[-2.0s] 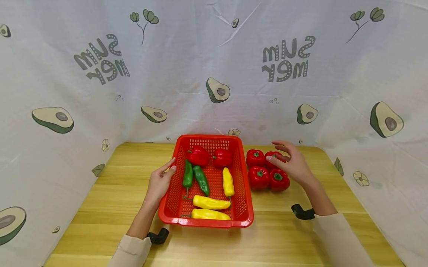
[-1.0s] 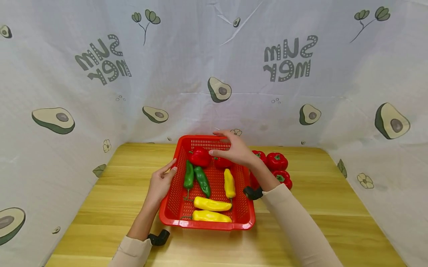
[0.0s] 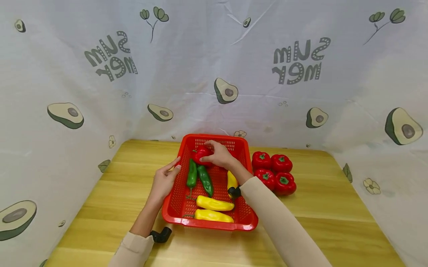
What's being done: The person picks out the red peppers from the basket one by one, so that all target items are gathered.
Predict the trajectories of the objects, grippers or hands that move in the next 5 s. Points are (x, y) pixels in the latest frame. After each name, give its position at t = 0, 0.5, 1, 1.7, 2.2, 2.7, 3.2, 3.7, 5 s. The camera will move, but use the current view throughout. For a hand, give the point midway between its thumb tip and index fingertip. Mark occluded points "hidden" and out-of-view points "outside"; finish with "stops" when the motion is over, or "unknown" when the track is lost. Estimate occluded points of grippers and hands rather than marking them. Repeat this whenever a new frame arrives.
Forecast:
red bell pepper: (202, 155) (200, 158) (197, 163) (200, 159) (204, 154) (217, 158) (235, 164) (257, 174) (270, 200)
right hand: (210, 152) (208, 157) (207, 160) (207, 158) (212, 151) (225, 155) (245, 161) (266, 172) (280, 199)

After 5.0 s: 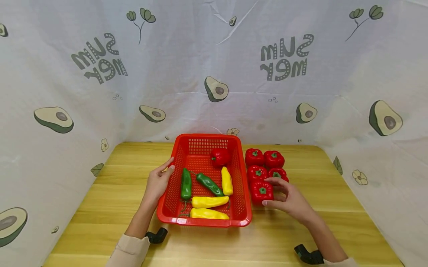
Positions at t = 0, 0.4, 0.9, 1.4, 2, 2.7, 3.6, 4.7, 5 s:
right hand: (272, 192) (272, 196) (274, 196) (276, 194) (283, 176) (251, 147) (220, 141) (219, 156) (219, 158)

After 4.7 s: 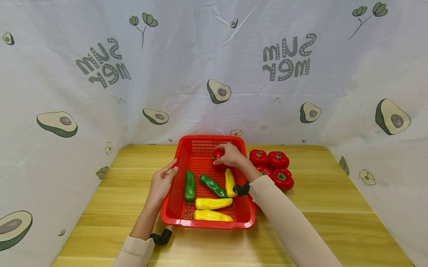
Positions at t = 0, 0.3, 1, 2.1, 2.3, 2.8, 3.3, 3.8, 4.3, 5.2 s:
red bell pepper: (221, 159) (222, 159) (221, 158) (221, 157) (226, 156) (243, 156) (262, 159) (288, 171) (295, 185) (291, 196)
right hand: (222, 156) (222, 158) (222, 159) (224, 154) (230, 153) (252, 154) (274, 155) (299, 167) (305, 181) (302, 194)

